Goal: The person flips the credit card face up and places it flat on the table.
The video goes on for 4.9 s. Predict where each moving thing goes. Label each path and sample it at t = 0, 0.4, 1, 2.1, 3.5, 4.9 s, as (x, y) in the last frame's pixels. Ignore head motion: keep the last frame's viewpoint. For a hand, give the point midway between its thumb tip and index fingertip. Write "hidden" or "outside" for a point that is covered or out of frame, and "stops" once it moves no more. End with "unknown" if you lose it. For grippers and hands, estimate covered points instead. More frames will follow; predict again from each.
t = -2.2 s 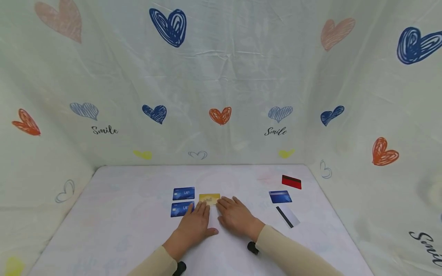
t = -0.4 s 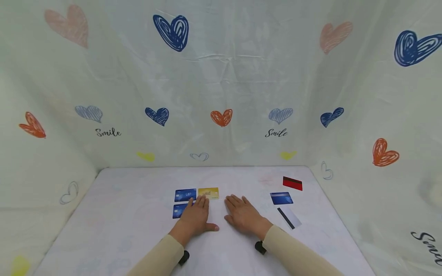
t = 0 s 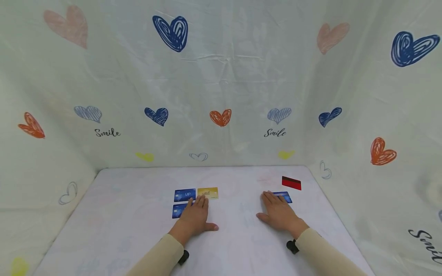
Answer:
blue VIP card: (281, 197) (280, 197) (255, 200) (217, 219) stops
right hand: (258, 207) (274, 208) (251, 211) (218, 233) (221, 221) (220, 219)

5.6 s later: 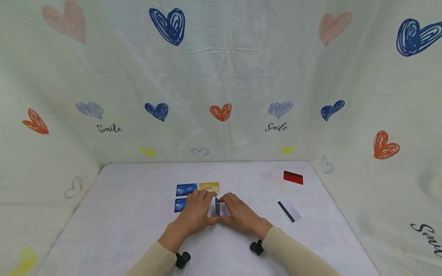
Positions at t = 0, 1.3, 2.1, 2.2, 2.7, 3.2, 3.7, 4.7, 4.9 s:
blue VIP card: (218, 206) (215, 207) (215, 208) (216, 207) (214, 207) (213, 207) (210, 202) stops
left hand: (215, 209) (207, 209) (204, 211) (204, 211) (203, 211) (213, 228) stops
right hand: (216, 212) (219, 207) (221, 208) (221, 209) (219, 209) (219, 221) (215, 219) unknown

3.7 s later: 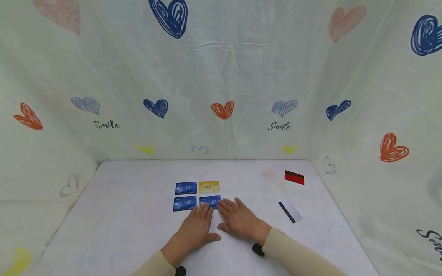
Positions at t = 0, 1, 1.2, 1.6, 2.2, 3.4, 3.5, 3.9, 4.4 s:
white card: (290, 211) (290, 211) (290, 211) (290, 211) (288, 212) (222, 223) (220, 222) (216, 222) (216, 222)
left hand: (213, 226) (213, 225) (214, 225) (213, 226) (214, 226) (218, 239) (216, 239) (207, 229) (206, 227)

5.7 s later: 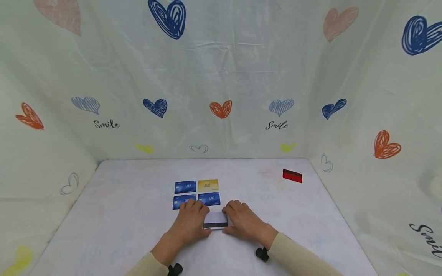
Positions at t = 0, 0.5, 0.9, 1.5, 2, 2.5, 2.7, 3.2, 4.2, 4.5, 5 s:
white card: (215, 220) (218, 215) (218, 213) (216, 212) (223, 214) (232, 213) (235, 213) (236, 213) (237, 203) (234, 191) (231, 185)
left hand: (208, 224) (215, 216) (216, 216) (210, 216) (215, 218) (219, 216) (222, 216) (224, 215) (239, 228) (237, 215) (234, 207)
right hand: (220, 224) (218, 221) (216, 219) (220, 214) (225, 217) (237, 215) (240, 215) unknown

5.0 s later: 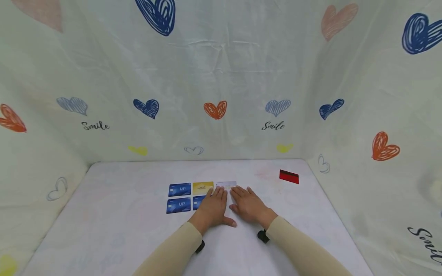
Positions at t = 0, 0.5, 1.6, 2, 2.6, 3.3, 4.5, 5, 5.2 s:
red VIP card: (289, 176) (289, 176) (288, 177) (288, 179) (264, 195) (242, 217) (208, 229) stops
right hand: (229, 201) (228, 201) (276, 189) (285, 188) (264, 207) (242, 231) (215, 236) (212, 230) (212, 230)

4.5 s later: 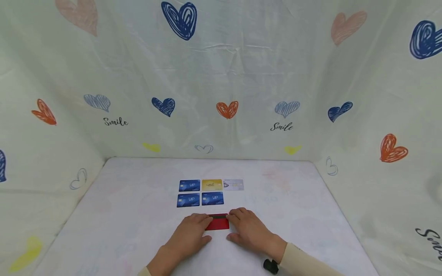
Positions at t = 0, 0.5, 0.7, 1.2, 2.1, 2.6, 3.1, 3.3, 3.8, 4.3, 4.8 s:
red VIP card: (218, 222) (216, 221) (217, 222) (217, 223) (218, 216) (220, 213) (216, 213) (216, 214) (219, 217) (222, 218) (227, 218)
left hand: (210, 234) (206, 227) (206, 228) (207, 230) (210, 218) (217, 215) (215, 218) (212, 219) (214, 220) stops
right hand: (223, 231) (220, 225) (220, 225) (221, 226) (218, 222) (217, 218) (220, 219) (223, 215) (222, 219) (225, 221) (231, 220)

